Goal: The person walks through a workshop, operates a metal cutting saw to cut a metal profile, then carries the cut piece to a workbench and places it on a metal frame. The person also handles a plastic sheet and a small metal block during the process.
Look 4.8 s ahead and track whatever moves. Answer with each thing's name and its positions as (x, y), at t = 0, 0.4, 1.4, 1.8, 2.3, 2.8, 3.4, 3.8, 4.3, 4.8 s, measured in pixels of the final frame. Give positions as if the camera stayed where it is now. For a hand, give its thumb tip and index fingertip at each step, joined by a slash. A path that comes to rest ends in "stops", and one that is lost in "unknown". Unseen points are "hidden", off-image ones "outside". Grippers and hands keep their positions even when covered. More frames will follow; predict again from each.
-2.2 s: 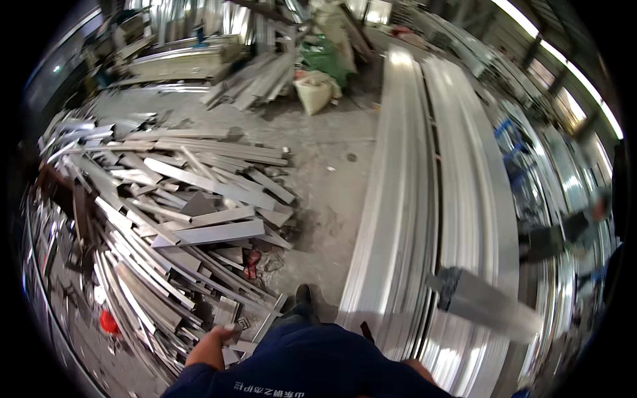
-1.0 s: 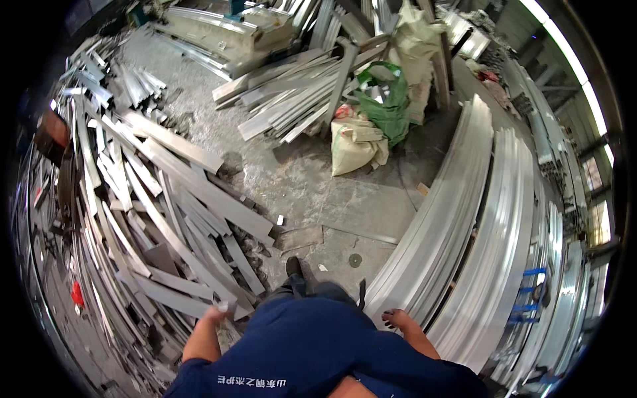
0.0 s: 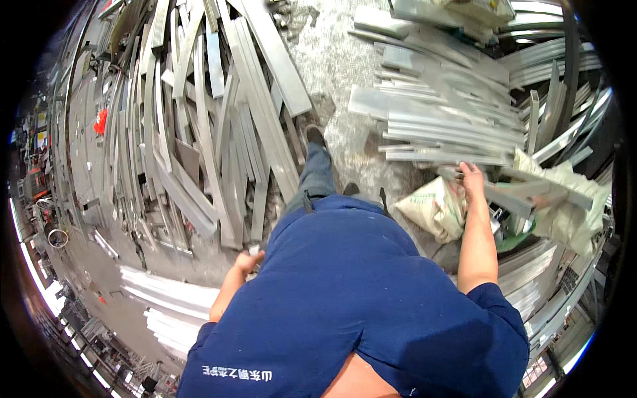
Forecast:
short aluminium profile piece: (254, 252) (230, 137) outside outside outside outside hidden hidden hidden hidden
left hand: (262, 252)/(252, 255) (234, 139)/(227, 147) outside outside outside outside unknown
right hand: (458, 167)/(458, 166) (419, 146)/(421, 148) outside outside outside outside unknown

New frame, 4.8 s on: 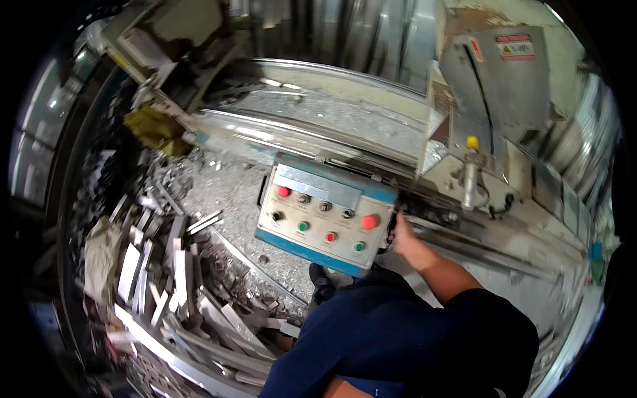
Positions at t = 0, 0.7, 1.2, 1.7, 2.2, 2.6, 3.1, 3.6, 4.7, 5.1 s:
short aluminium profile piece: (296, 317) (260, 244) (257, 226) (347, 134) (465, 117) (482, 123) (479, 122) (472, 120) (475, 120) (479, 127)
teal control console with buttons: (324, 216) (419, 245) stops
left hand: (280, 333)/(277, 337) (262, 255)/(247, 247) (261, 228)/(253, 227) (343, 143)/(337, 134) (453, 123)/(458, 103) (473, 130)/(473, 107) (474, 129)/(477, 104) (467, 111)/(460, 112) (472, 112)/(463, 106) (474, 113)/(461, 110)
right hand: (403, 208)/(392, 220) (432, 256)/(433, 259) (441, 246)/(446, 253) (428, 260)/(422, 273) (409, 259)/(407, 269) (422, 242)/(418, 254) (420, 255)/(411, 262) (406, 270)/(399, 276) (370, 255)/(371, 263) (411, 259)/(407, 271)

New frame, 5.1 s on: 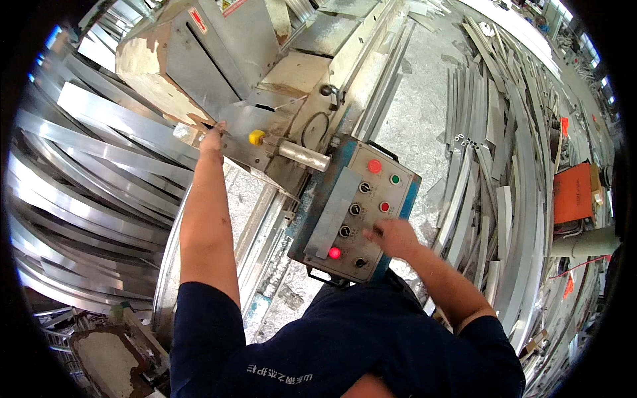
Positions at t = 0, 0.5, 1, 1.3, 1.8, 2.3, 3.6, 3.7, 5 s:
short aluminium profile piece: (235, 116) (250, 92) (243, 102) (234, 116) (190, 193) (190, 204) (180, 219) (176, 221) (175, 211)
left hand: (218, 123)/(215, 133) (213, 128)/(217, 139) (205, 140)/(214, 152) (190, 168)/(203, 182) (171, 214)/(179, 220) (174, 222)/(181, 228) (189, 186)/(191, 193) stops
right hand: (367, 232)/(380, 233) (330, 84)/(329, 91) (322, 92)/(325, 94) (328, 109)/(329, 112) (327, 133)/(330, 130) (331, 136)/(329, 134) (446, 260)/(448, 260) (446, 260)/(448, 260) (359, 267)/(368, 260)

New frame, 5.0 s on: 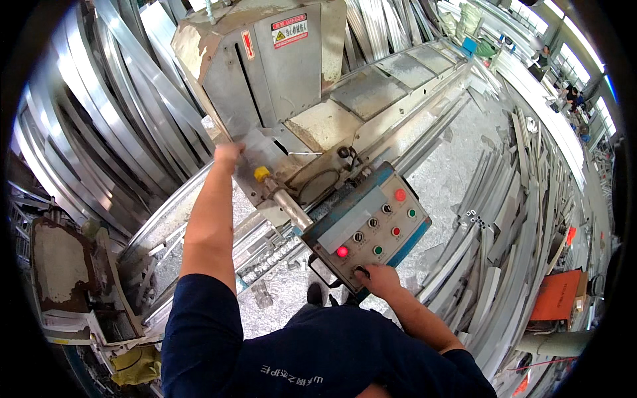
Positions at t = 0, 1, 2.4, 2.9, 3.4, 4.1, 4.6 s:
left hand: (244, 146)/(239, 150) (235, 279)/(227, 281) (268, 328)/(267, 331) (269, 320)/(269, 327) (274, 327)/(272, 332) (277, 327)/(275, 337) (279, 319)/(276, 329)
right hand: (358, 274)/(366, 274) (382, 249)/(383, 260) (392, 229)/(398, 239) (382, 246)/(388, 253) (392, 232)/(400, 230) (409, 208)/(414, 209) (412, 209)/(419, 209)

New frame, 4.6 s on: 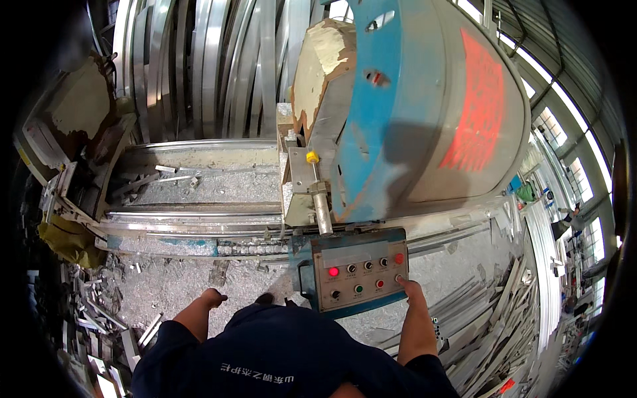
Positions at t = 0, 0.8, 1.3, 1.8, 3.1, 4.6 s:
left hand: (227, 299)/(218, 304) (225, 304)/(216, 307) (229, 308)/(219, 311) (227, 306)/(218, 310) (227, 307)/(218, 312) (309, 141)/(303, 144)
right hand: (396, 277)/(400, 282) (398, 276)/(402, 283) (401, 276)/(405, 283) (401, 277)/(402, 284) (401, 277)/(404, 283) (357, 301)/(373, 285)

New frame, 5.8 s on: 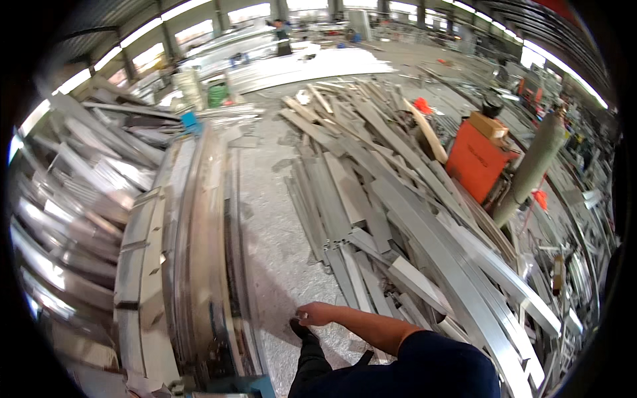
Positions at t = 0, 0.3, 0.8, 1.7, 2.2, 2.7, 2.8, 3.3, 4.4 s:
short aluminium profile piece: (155, 315) (168, 276) (203, 198) (206, 155) (225, 129) (240, 105) (241, 96) (250, 80) hidden
left hand: (137, 394)/(139, 381) (155, 268)/(163, 264) (208, 201)/(203, 198) (211, 151)/(208, 154) (231, 127)/(226, 130) (243, 103)/(241, 106) (245, 94)/(242, 98) (254, 79)/(250, 82) (308, 56)/(308, 58)
right hand: (303, 321)/(300, 315) (367, 269)/(372, 269) (362, 265)/(364, 268) (302, 158)/(304, 162) (297, 112)/(299, 114) (298, 96)/(299, 99) (296, 94)/(297, 96) (299, 86)/(301, 87) (306, 75)/(306, 77)

